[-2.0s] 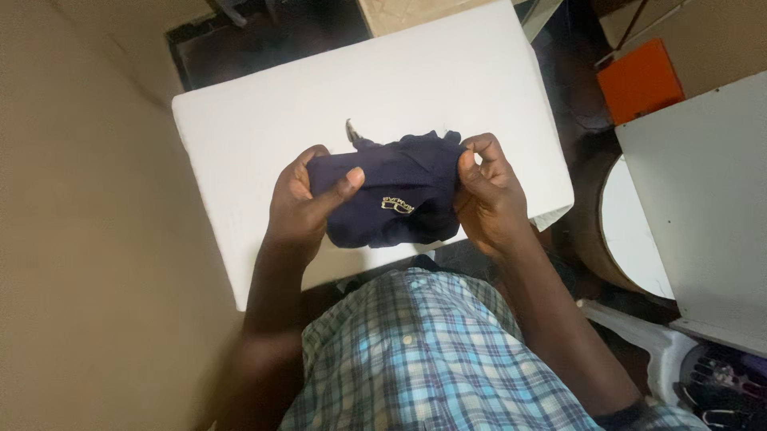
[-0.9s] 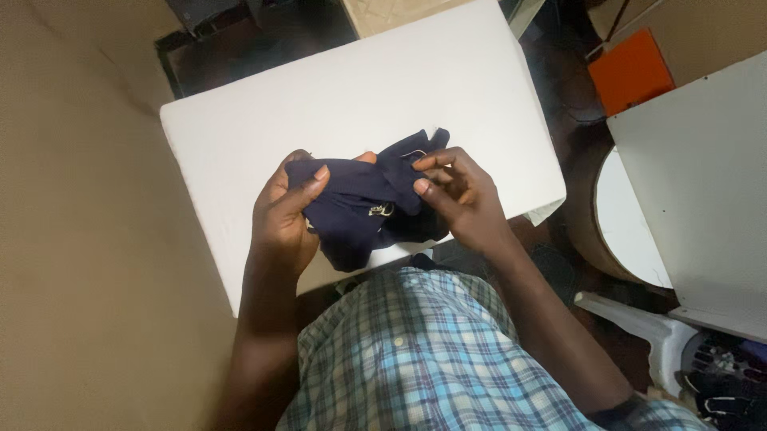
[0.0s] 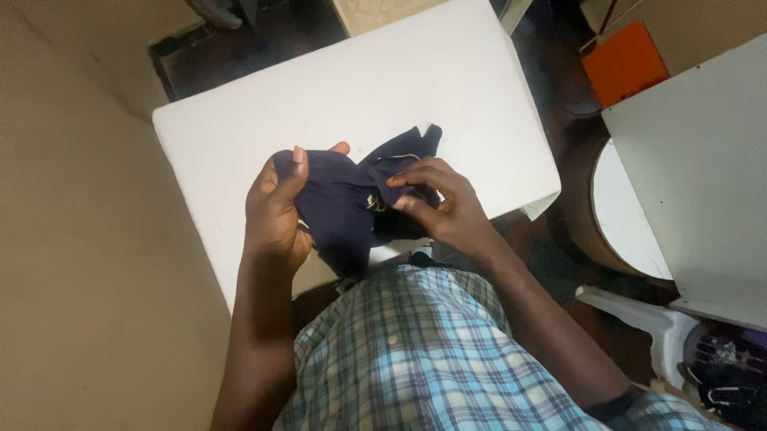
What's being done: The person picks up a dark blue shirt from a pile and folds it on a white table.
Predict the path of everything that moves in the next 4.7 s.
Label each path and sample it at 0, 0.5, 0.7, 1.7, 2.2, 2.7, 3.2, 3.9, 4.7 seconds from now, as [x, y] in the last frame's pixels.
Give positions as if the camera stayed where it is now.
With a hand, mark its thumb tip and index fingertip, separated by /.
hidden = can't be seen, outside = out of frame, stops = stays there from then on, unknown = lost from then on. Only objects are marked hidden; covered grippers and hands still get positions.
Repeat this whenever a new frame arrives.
dark blue polo shirt: [350, 204] [377, 206] [380, 205] [377, 200] [378, 203] [372, 202] [377, 203] [393, 190] [384, 171]
left hand: [298, 152]/[315, 150] [354, 203]/[351, 185] [354, 218]/[348, 192] [315, 195]/[321, 197] [314, 196]/[330, 211] [306, 184]/[321, 197] [334, 179]/[323, 207] [335, 185]/[334, 174] [308, 165]/[342, 187]
right hand: [398, 205]/[395, 185] [435, 162]/[431, 170] [439, 158]/[433, 163] [437, 154]/[432, 161] [438, 158]/[433, 164] [431, 158]/[428, 166] [426, 159]/[423, 175] [471, 97]/[455, 110] [479, 68]/[458, 78]

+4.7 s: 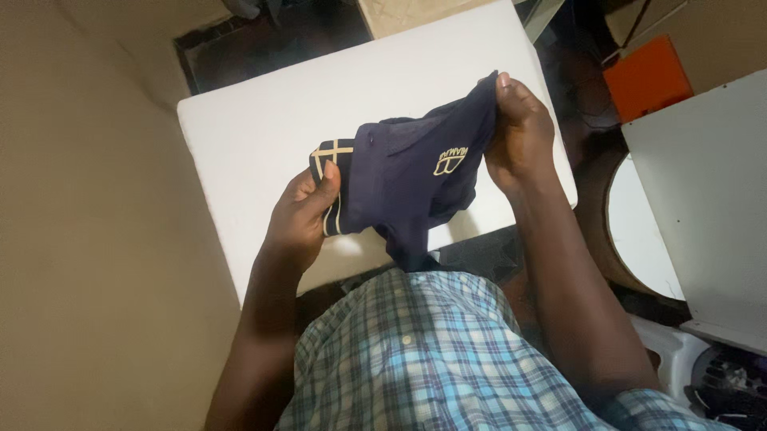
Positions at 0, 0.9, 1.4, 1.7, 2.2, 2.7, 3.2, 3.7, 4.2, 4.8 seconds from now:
dark blue polo shirt: [405, 174] [393, 173] [390, 174] [388, 174] [382, 174] [365, 190] [357, 184] [383, 185] stops
left hand: [332, 163]/[362, 187] [351, 157]/[386, 176] [336, 159]/[378, 171] [340, 159]/[379, 175] [323, 156]/[366, 170] [319, 168]/[324, 166] [285, 148]/[269, 128] [307, 150]/[321, 161] [281, 130]/[330, 136] [340, 156]/[334, 163]
right hand: [507, 76]/[485, 84] [398, 176]/[398, 151] [423, 164]/[422, 163] [409, 175]/[404, 158] [424, 166]/[425, 168] [417, 176]/[436, 132] [449, 136]/[430, 158] [487, 109]/[442, 130] [483, 101]/[443, 117] [481, 100]/[438, 113]

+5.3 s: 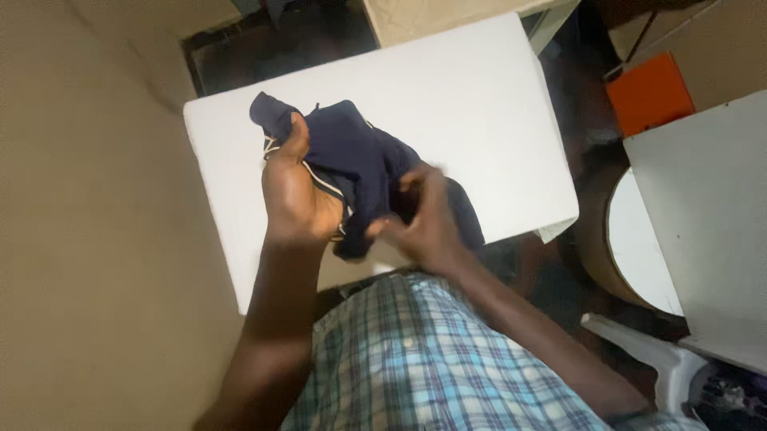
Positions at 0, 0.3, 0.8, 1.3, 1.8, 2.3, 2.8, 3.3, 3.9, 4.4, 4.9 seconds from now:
dark blue polo shirt: [360, 170] [355, 156] [402, 156] [378, 161] [352, 135] [373, 143] [403, 165] [401, 147] [387, 184] [366, 153] [318, 141]
left hand: [292, 116]/[322, 113] [261, 108]/[288, 103] [333, 160]/[348, 155] [261, 148]/[283, 140] [189, 122]/[209, 101] [231, 142]/[228, 141] [382, 179]/[355, 129] [339, 123]/[334, 130] [381, 158]/[384, 187] [325, 146]/[362, 151] [126, 118]/[185, 80]
right hand: [381, 212]/[411, 176] [434, 176]/[425, 164] [484, 124]/[456, 129] [474, 141]/[474, 98] [509, 82]/[502, 79] [517, 77]/[514, 73] [464, 111]/[441, 99] [499, 86]/[477, 81] [401, 106]/[384, 89] [395, 219]/[410, 194] [475, 179]/[478, 161]

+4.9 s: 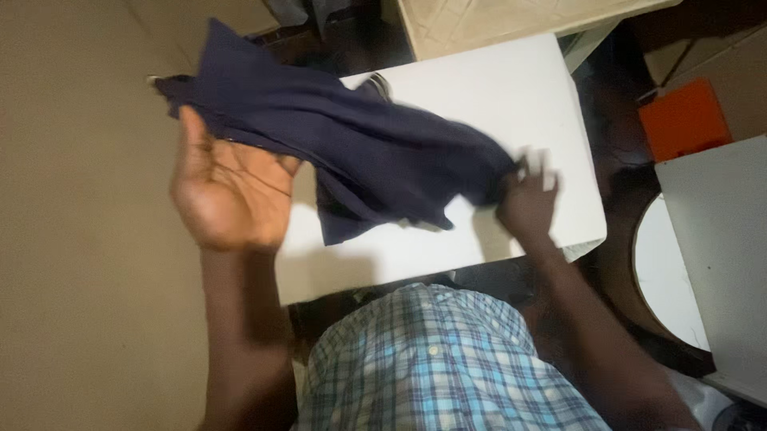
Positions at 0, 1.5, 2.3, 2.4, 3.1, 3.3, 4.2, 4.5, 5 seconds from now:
dark blue polo shirt: [354, 150] [359, 196] [392, 197] [392, 198] [399, 207] [411, 202] [413, 204] [416, 204] [400, 201]
left hand: [193, 120]/[247, 88] [210, 144]/[230, 177] [335, 160]/[344, 187] [339, 163]/[348, 191] [351, 168]/[335, 184] [398, 191]/[382, 173] [415, 217]/[418, 213] [409, 208]/[404, 210] [364, 162]/[366, 162]
right hand: [500, 196]/[504, 178] [497, 214]/[502, 185] [408, 214]/[409, 196] [401, 208]/[404, 185] [430, 208]/[421, 207] [427, 209]/[418, 206] [437, 210]/[430, 211] [423, 222]/[430, 217] [437, 204]/[435, 192]

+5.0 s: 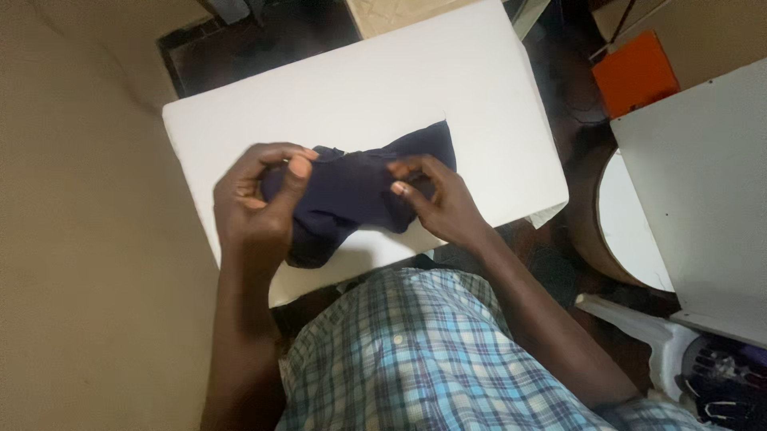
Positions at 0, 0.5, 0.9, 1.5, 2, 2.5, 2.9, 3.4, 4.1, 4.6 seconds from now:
dark blue polo shirt: [354, 194] [361, 199] [362, 196] [333, 198] [342, 193] [351, 193] [333, 195] [351, 206] stops
left hand: [303, 159]/[307, 158] [330, 178]/[331, 174] [328, 185]/[323, 173] [248, 160]/[239, 163] [199, 155]/[202, 174] [258, 161]/[230, 146] [365, 194]/[363, 177] [328, 170]/[355, 182] [323, 164]/[348, 180] [328, 164]/[350, 166]
right hand: [396, 191]/[392, 179] [379, 202]/[388, 185] [399, 201]/[408, 187] [442, 179]/[437, 173] [486, 150]/[480, 174] [455, 169]/[437, 167] [395, 182]/[390, 180] [412, 156]/[406, 166] [419, 150]/[408, 161] [410, 157]/[399, 157]

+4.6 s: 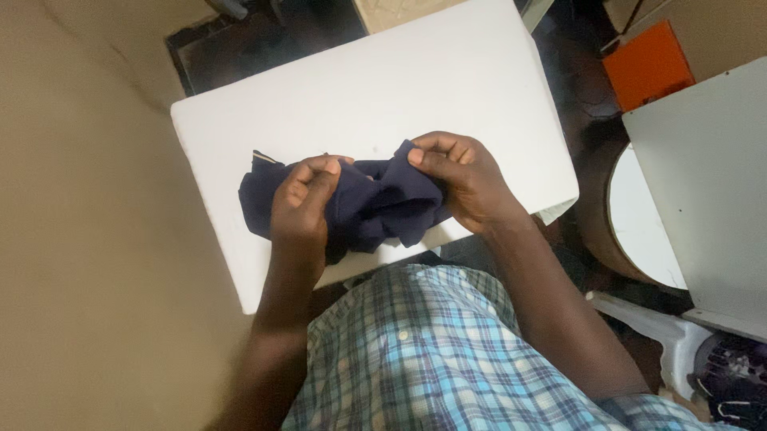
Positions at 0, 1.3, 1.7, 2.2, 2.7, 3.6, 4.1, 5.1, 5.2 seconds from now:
dark blue polo shirt: [354, 204] [342, 202] [334, 203] stops
left hand: [331, 162]/[354, 163] [380, 186]/[379, 182] [392, 197]/[388, 188] [404, 205]/[362, 160] [375, 197]/[376, 196] [378, 195]/[376, 194] [369, 190]/[371, 188] stops
right hand: [414, 154]/[403, 153] [402, 162]/[399, 163] [387, 181]/[381, 164] [381, 193]/[379, 194] [403, 163]/[399, 167] [390, 182]/[384, 185] [395, 172]/[388, 181] [396, 178]/[389, 173] [389, 184]/[381, 180]

